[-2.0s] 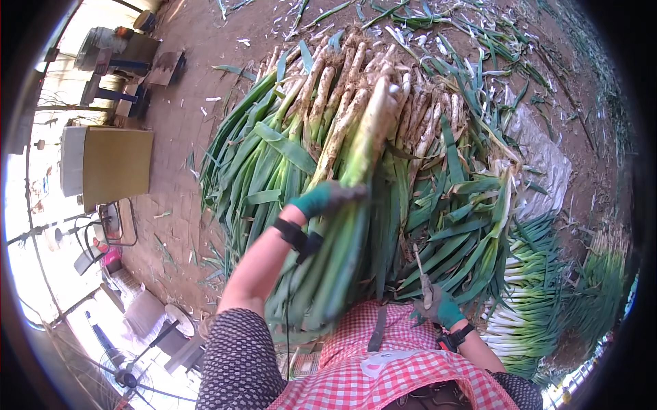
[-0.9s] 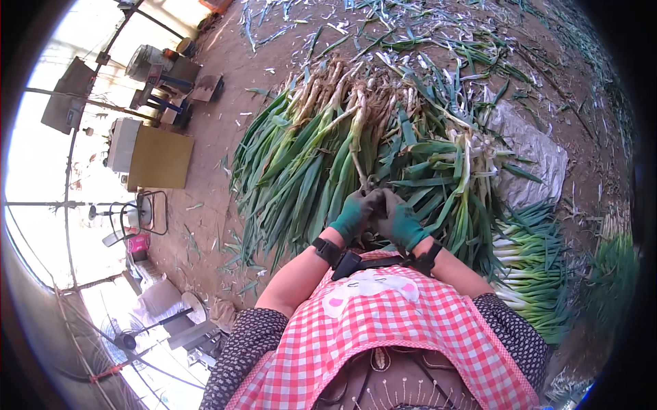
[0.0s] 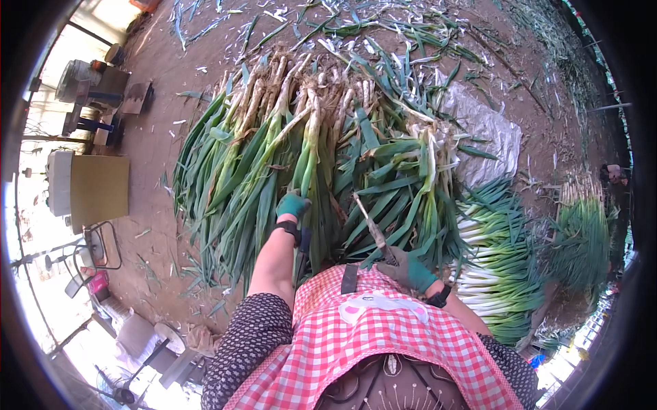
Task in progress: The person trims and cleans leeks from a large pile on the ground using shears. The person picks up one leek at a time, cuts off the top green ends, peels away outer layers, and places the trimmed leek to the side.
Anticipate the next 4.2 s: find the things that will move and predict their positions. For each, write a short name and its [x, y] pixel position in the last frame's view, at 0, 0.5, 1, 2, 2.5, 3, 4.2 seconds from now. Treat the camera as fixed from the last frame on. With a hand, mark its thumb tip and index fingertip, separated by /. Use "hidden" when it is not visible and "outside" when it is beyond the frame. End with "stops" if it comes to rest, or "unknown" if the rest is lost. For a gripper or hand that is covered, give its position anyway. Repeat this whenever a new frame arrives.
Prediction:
metal trimming tool with long nozzle: [378, 236] [339, 211] [345, 209] [313, 133] [320, 142] [389, 163] [349, 211]
thick leek: [309, 156] [299, 171] [307, 179] [307, 176] [304, 182] [366, 173] [388, 134]
leek with broad leaves: hidden hidden hidden hidden hidden [306, 184] [332, 198]
left hand: [307, 200]/[302, 192] [299, 199]/[287, 196] [298, 217]/[307, 207] [313, 206]/[314, 208] [292, 205]/[312, 209] [376, 219]/[360, 210] [322, 207]/[320, 205]
right hand: [377, 263]/[381, 251] [342, 234]/[352, 227] [347, 236]/[356, 225] [320, 154]/[331, 154] [320, 167]/[331, 165] [378, 180]/[367, 180] [347, 226]/[356, 238]

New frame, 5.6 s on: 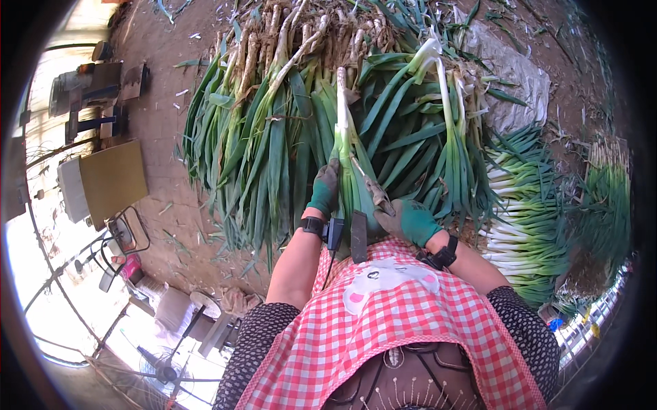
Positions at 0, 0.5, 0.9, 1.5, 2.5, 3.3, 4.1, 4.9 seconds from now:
metal trimming tool with long nozzle: [377, 195] [362, 116] [368, 157] [469, 150] [361, 165] [342, 149] [354, 117] [473, 154]
leek with broad leaves: [345, 159] [351, 157] [336, 156] [457, 153] [447, 151] [447, 151] [447, 151] hidden
thin leek: [267, 99] [267, 99] [267, 99] [267, 99] [321, 139] [309, 140] [345, 161] [468, 176]
left hand: [330, 156]/[340, 162] [336, 157]/[346, 164] [320, 159]/[334, 158] [279, 128]/[262, 116] [335, 175]/[328, 157] [315, 156]/[302, 146] [349, 186]/[346, 180] [306, 127]/[276, 113]
right hand: [372, 209]/[388, 210] [356, 129]/[367, 134] [364, 166]/[381, 179] [454, 165]/[456, 145] [358, 180]/[370, 185] [339, 167]/[354, 171] [347, 134]/[362, 142] [465, 164]/[471, 152]

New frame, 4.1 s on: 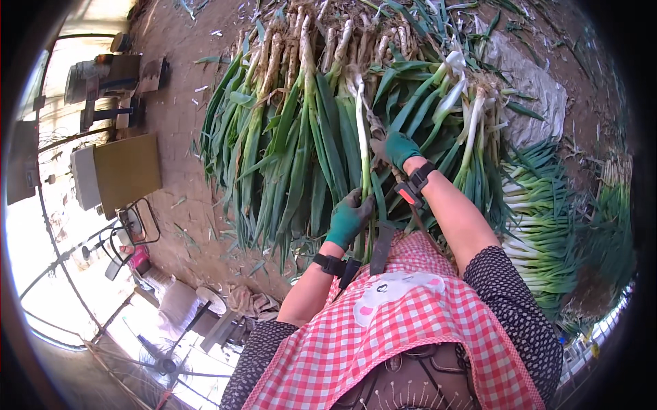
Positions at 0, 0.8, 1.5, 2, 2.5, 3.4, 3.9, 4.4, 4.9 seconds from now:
metal trimming tool with long nozzle: [376, 125] [491, 169] [375, 181] [369, 175] [341, 95] [369, 151] [378, 153] [496, 164] [413, 178]
thin leek: [365, 169] [486, 191] [467, 162] [467, 162] hidden hidden hidden hidden hidden
long thick leek: [310, 100] [317, 106] [342, 136] [347, 151] [351, 143] [351, 161] [364, 169] [489, 179] [462, 160]
left hand: [367, 195]/[364, 188] [327, 132]/[298, 117] [349, 191]/[352, 175] [359, 178]/[350, 176] [362, 179]/[357, 177] [364, 199]/[366, 195] [387, 211]/[389, 209] [308, 158]/[292, 149] [328, 162]/[317, 147]
right hand: [369, 142]/[382, 151] [483, 178]/[489, 167] [369, 195]/[383, 199] [363, 183]/[375, 186] [337, 112]/[345, 110] [366, 171]/[382, 178] [372, 172]/[382, 170] [477, 171]/[484, 157] [412, 189]/[421, 185]

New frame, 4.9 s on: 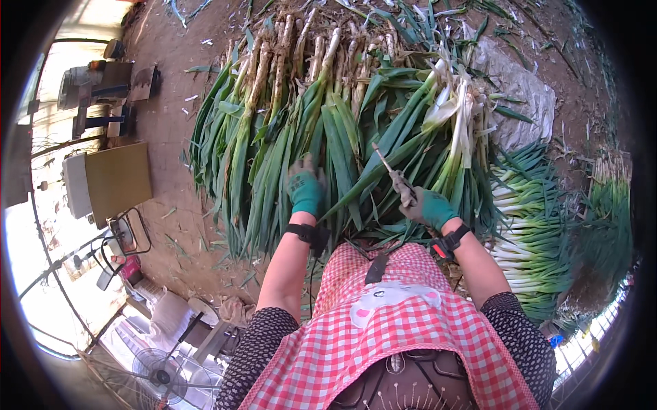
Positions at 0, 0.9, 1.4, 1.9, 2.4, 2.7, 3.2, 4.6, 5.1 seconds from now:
metal trimming tool with long nozzle: [400, 186] [403, 178] [393, 189] [401, 178] [412, 186] [406, 180] [363, 188] [351, 122] [363, 174]
leafy leek: hidden hidden hidden hidden [334, 125] [338, 122] [343, 163] [343, 170] [331, 169]
left hand: [315, 172]/[304, 158] [181, 375]/[170, 396] [304, 170]/[278, 152] [321, 195]/[301, 182] [308, 135]/[301, 125] [326, 153]/[320, 143] [323, 169]/[325, 173] [333, 171]/[336, 169] [315, 169]/[333, 174]
right hand: [400, 196]/[408, 192] [404, 188]/[407, 183] [388, 204]/[403, 194] [395, 193]/[408, 183] [396, 201]/[407, 185] [392, 199]/[401, 188] [356, 205]/[369, 205] [345, 134]/[359, 137] [364, 196]/[365, 191]

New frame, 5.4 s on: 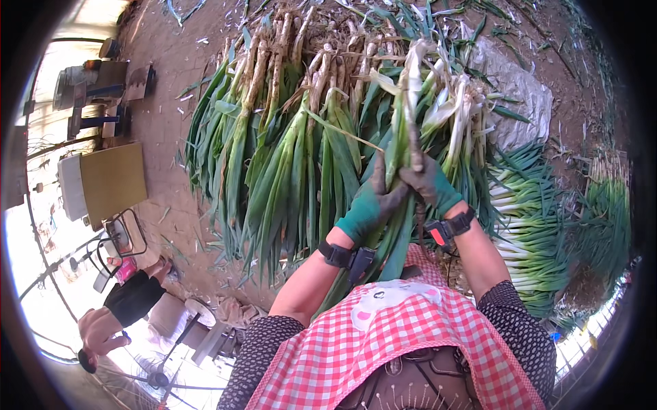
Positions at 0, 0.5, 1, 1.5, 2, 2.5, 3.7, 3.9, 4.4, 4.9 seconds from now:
metal trimming tool with long nozzle: [415, 147] [432, 175] [403, 202] [409, 168] [389, 174] [364, 180] [335, 148] [414, 146] [425, 183] [351, 200]
leafy leek: [400, 159] [421, 155] [421, 155] [421, 155] [421, 155] [421, 155] [421, 155] hidden hidden hidden
leek with fanned leaves: [298, 125] [308, 128] [300, 160] [316, 159] [336, 161] [331, 161] [346, 185] [407, 182] [443, 163] [443, 163]
long leek: hidden hidden hidden hidden hidden [290, 167] [290, 167] [290, 167] [315, 153] [304, 148]
left hand: [402, 181]/[391, 158] [299, 153]/[280, 145] [313, 194]/[308, 189] [323, 184]/[318, 177] [343, 177]/[337, 171] [340, 189]/[340, 177] [362, 215]/[361, 202] [341, 189]/[336, 179] [316, 170]/[301, 166] [311, 158]/[311, 161]
right hand: [399, 171]/[400, 158] [421, 180]/[420, 172] [387, 216]/[390, 213] [401, 189]/[406, 192] [374, 198]/[381, 197] [355, 204]/[366, 202] [330, 167]/[336, 157] [394, 164]/[398, 149] [418, 191]/[418, 183] [351, 222]/[359, 219]

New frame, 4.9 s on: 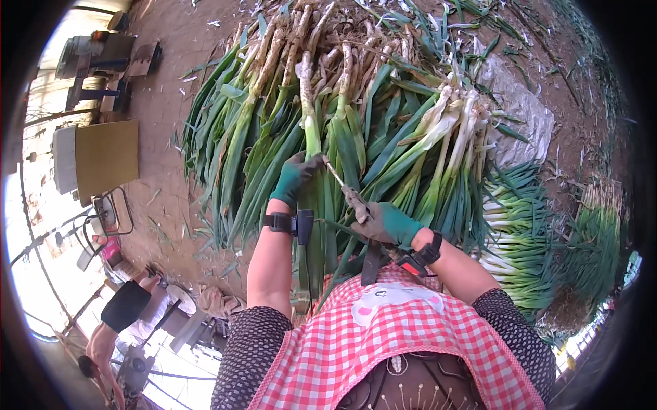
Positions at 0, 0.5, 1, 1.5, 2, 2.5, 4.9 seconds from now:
metal trimming tool with long nozzle: [354, 201] [343, 199] [336, 153] [340, 140] [428, 156] [402, 176] [362, 117]
long leek: [313, 143] [313, 150] [322, 155] [328, 166] [411, 187] [417, 184] hidden
leek with broad leaves: [342, 115] [342, 115] [342, 115] [342, 115] [342, 115] [343, 118] [355, 153]
left hand: [318, 154]/[316, 157] [309, 160]/[316, 164] [313, 157]/[320, 165] [317, 165]/[325, 175] [385, 181]/[375, 169] [335, 168]/[329, 154] [355, 176]/[341, 184]
right hand: [353, 223]/[360, 221] [344, 219]/[352, 225] [332, 170]/[339, 174] [332, 153]/[340, 159] [412, 169]/[417, 153] [397, 189]/[401, 179] [349, 129]/[354, 129]

